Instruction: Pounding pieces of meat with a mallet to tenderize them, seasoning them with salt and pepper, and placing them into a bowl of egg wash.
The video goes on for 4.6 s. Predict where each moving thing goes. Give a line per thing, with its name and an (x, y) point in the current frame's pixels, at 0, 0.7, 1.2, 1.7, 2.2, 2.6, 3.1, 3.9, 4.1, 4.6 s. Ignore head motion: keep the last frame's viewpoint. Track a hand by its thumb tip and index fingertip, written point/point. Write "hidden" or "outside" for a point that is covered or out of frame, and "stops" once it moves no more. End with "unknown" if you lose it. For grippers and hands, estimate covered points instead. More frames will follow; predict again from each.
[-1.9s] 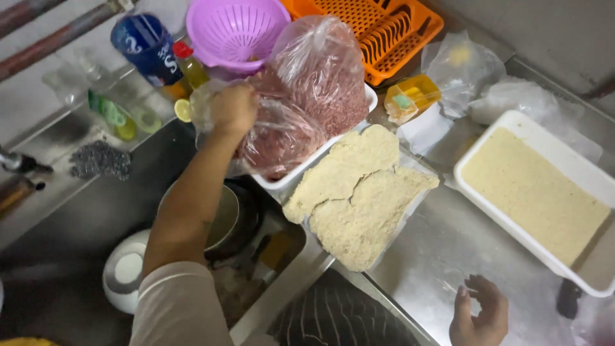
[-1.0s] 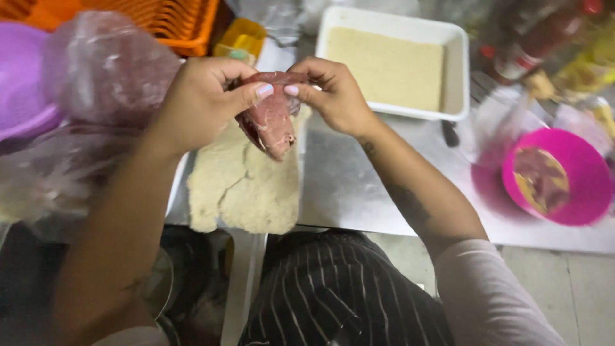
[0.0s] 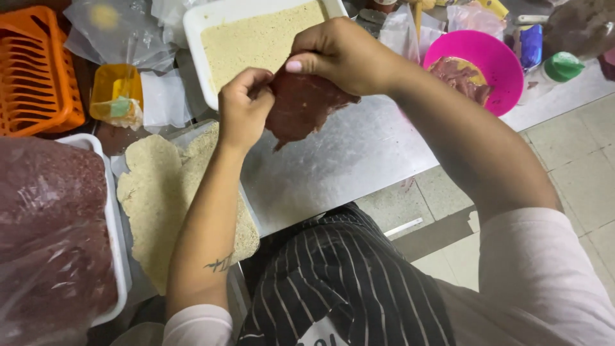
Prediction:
thin slice of raw beef: (303, 106) (355, 107) (323, 94) (321, 137) (325, 142) (320, 148) (335, 142) (324, 146) stops
translucent plastic sheet: (399, 34) (399, 34) (399, 34) (399, 34) (399, 34) (399, 34) (399, 34) (399, 34) (412, 44) (390, 141)
left hand: (269, 91)/(277, 81) (303, 153)/(305, 151) (276, 101)/(278, 106) (290, 169)/(292, 168) (292, 161)/(291, 146) (274, 165)/(272, 159) (307, 161)/(298, 149) (375, 151)/(359, 128) (379, 154)/(359, 133) (340, 155)/(335, 149)
right hand: (284, 67)/(304, 74) (374, 63)/(376, 78) (369, 79)/(366, 81) (366, 140)/(367, 139) (366, 136)/(359, 121) (354, 119)/(340, 108) (371, 122)/(359, 112) (387, 113)/(381, 95) (384, 112)/(378, 91) (419, 146)/(401, 149)

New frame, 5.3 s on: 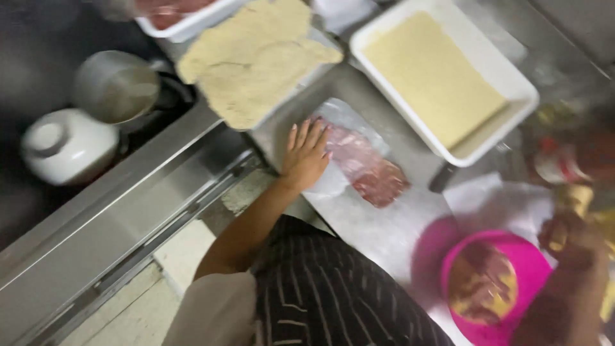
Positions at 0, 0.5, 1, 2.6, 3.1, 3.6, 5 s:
wooden meat mallet: (569, 211) (574, 187) (349, 128) hidden hidden (331, 164) (372, 127)
left hand: (331, 153)/(330, 128) (329, 157)/(313, 129) (319, 162)/(300, 136) (318, 158)/(300, 134) (318, 155)/(302, 132) (320, 152)/(302, 131) (313, 169)/(296, 141)
right hand: (559, 205)/(557, 217) (517, 248)/(494, 244) (356, 160)/(370, 171) unknown

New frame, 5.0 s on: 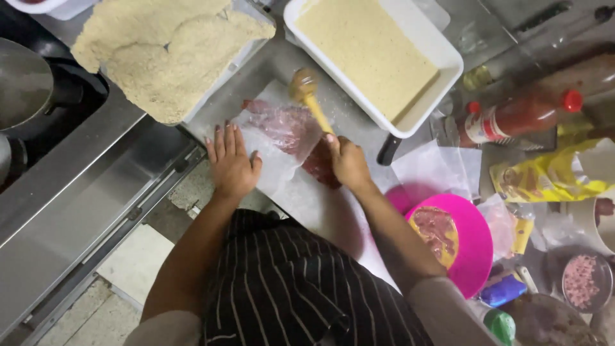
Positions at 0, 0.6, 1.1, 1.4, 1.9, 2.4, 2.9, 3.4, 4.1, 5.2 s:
wooden meat mallet: (313, 104) (342, 100) (351, 100) (357, 119) (379, 132) (361, 156) (432, 136) (346, 153) (365, 182) (409, 172)
translucent plastic sheet: (277, 135) (277, 135) (277, 135) (277, 135) (277, 135) (280, 126) (304, 147) (302, 148) (302, 148) (338, 148)
left hand: (258, 154)/(235, 126) (258, 153)/(235, 126) (258, 154)/(234, 127) (258, 156)/(235, 128) (256, 154)/(231, 126) (285, 161)/(287, 156) (320, 213)/(327, 181) (279, 208)/(279, 192) (280, 208)/(279, 196) (349, 222)/(361, 180)
right hand: (330, 136)/(330, 146) (334, 140)/(328, 147) (349, 141)/(344, 151) (350, 151)/(347, 163) (364, 168)/(356, 180) (369, 200)/(364, 199) (422, 202)/(406, 207) (354, 196)/(349, 212) (368, 230)/(368, 247) (403, 226)/(382, 241)

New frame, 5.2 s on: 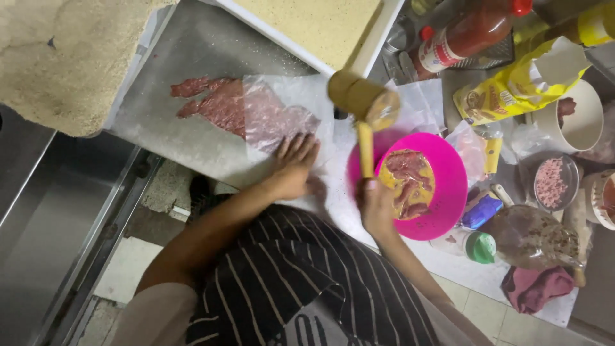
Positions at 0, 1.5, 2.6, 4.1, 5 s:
wooden meat mallet: (365, 125) (340, 138) (318, 157) (309, 157) (295, 172)
left hand: (318, 190)/(320, 145) (292, 202)/(280, 209) (287, 197)/(265, 215) (262, 227)/(239, 220) (212, 231)/(214, 227)
right hand: (370, 182)/(355, 201) (351, 190)/(347, 207) (341, 196)/(338, 214) (308, 207)/(296, 225) (298, 219)/(280, 244)

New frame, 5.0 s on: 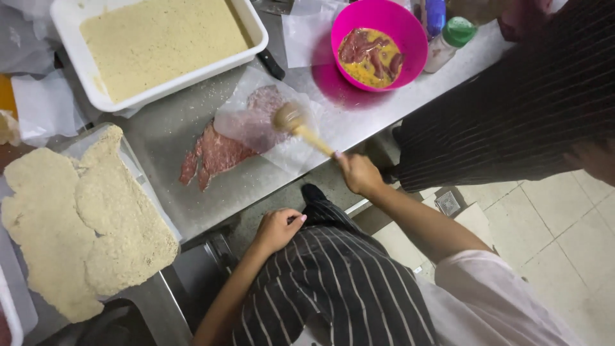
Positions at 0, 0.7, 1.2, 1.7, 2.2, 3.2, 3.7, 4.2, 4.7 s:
thin slice of raw beef: (235, 137) (235, 137) (235, 137) (235, 137) (227, 144) (253, 128) stops
wooden meat mallet: (305, 132) (320, 130) (326, 75) stops
translucent plastic sheet: (267, 120) (267, 120) (269, 77) (307, 17) stops
salt shaker with green lid: (449, 43) (449, 43) (449, 43) (449, 43) (451, 41) (248, 63) (198, 87) (198, 72) (251, 34)
left hand: (304, 217)/(303, 217) (308, 191)/(306, 178) (265, 84)/(267, 86) (306, 38)/(298, 21) (295, 100)/(281, 88) (219, 172)/(185, 170) (207, 171)/(197, 166) (212, 162)/(203, 168) (211, 144)/(206, 145)
right hand: (339, 151)/(348, 178) (354, 142)/(360, 169) (354, 113)/(351, 114) (408, 86)/(402, 83) (438, 42)/(456, 30) (260, 83)/(235, 79) (211, 108)/(192, 94) (211, 93)/(190, 76) (261, 54)/(233, 41)

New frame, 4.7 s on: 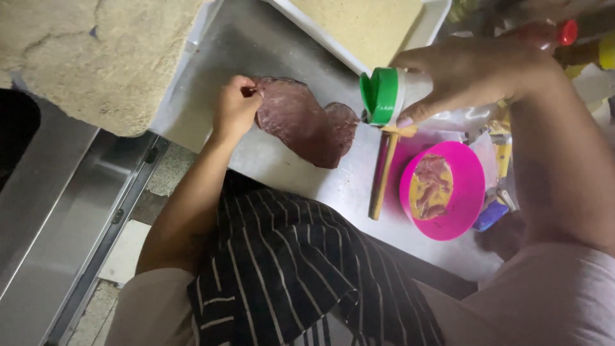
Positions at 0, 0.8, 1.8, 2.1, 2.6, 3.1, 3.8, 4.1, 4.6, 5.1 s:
thin slice of raw beef: (306, 120) (321, 131) (391, 108) (359, 153) (359, 153) (339, 144) (580, 195) (578, 217) (424, 178) (424, 178)
salt shaker with green lid: (408, 97) (429, 110) (488, 111) (438, 111) (411, 122) (452, 149) (501, 256) (474, 263) (472, 242) (492, 196)
left hand: (260, 92)/(256, 86) (324, 171)/(325, 155) (371, 113)/(373, 108) (343, 209)/(333, 201) (270, 120)/(266, 109) (299, 114)/(289, 112) (529, 164)/(538, 157) (609, 200)/outside (417, 183)/(411, 172) (310, 231)/(307, 222)
right hand: (399, 124)/(389, 78) (427, 146)/(423, 105) (478, 146)/(460, 95) (440, 150)/(431, 95) (412, 157)/(412, 108) (446, 175)/(443, 129) (498, 249)/(519, 255) (471, 255)/(494, 262) (463, 233)/(491, 246) (479, 190)/(500, 198)

